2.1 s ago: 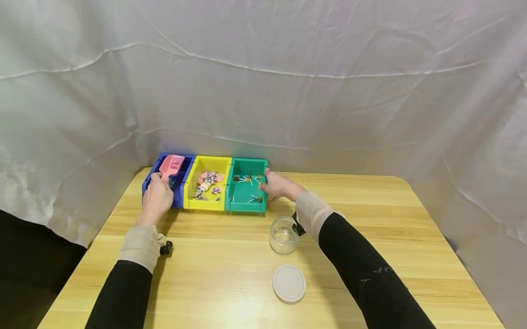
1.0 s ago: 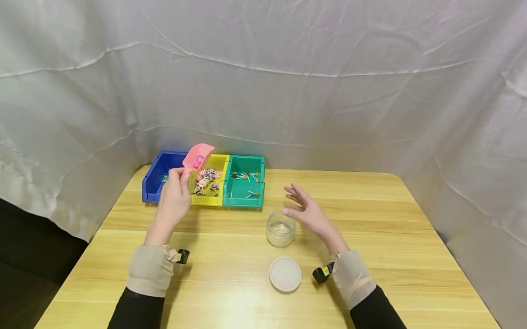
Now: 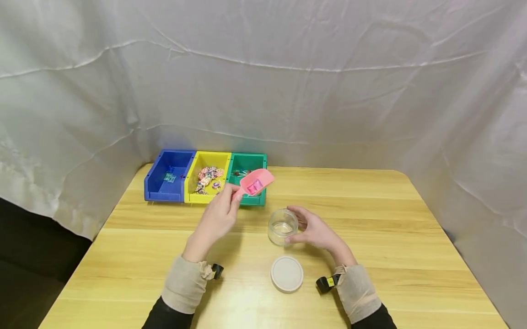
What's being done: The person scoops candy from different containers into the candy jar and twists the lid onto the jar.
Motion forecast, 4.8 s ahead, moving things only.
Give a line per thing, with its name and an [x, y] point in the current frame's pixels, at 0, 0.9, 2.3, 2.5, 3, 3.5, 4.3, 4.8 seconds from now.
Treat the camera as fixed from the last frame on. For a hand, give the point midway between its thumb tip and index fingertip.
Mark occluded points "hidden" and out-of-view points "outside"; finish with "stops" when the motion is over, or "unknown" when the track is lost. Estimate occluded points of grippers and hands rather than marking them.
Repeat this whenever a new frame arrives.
pink plastic scoop: [255, 183] [276, 213] [274, 219] [273, 217] [270, 210] [263, 197] [238, 182] [227, 181]
scoopful of pink-purple wrapped candies: [255, 186] [272, 216] [281, 232] stops
left hand: [243, 193] [264, 217] [262, 213] [262, 213] [261, 208] [251, 199] [224, 189] [214, 188]
right hand: [288, 223] [288, 225] [285, 226] [285, 226] [284, 227] [287, 215] [281, 184] [268, 172]

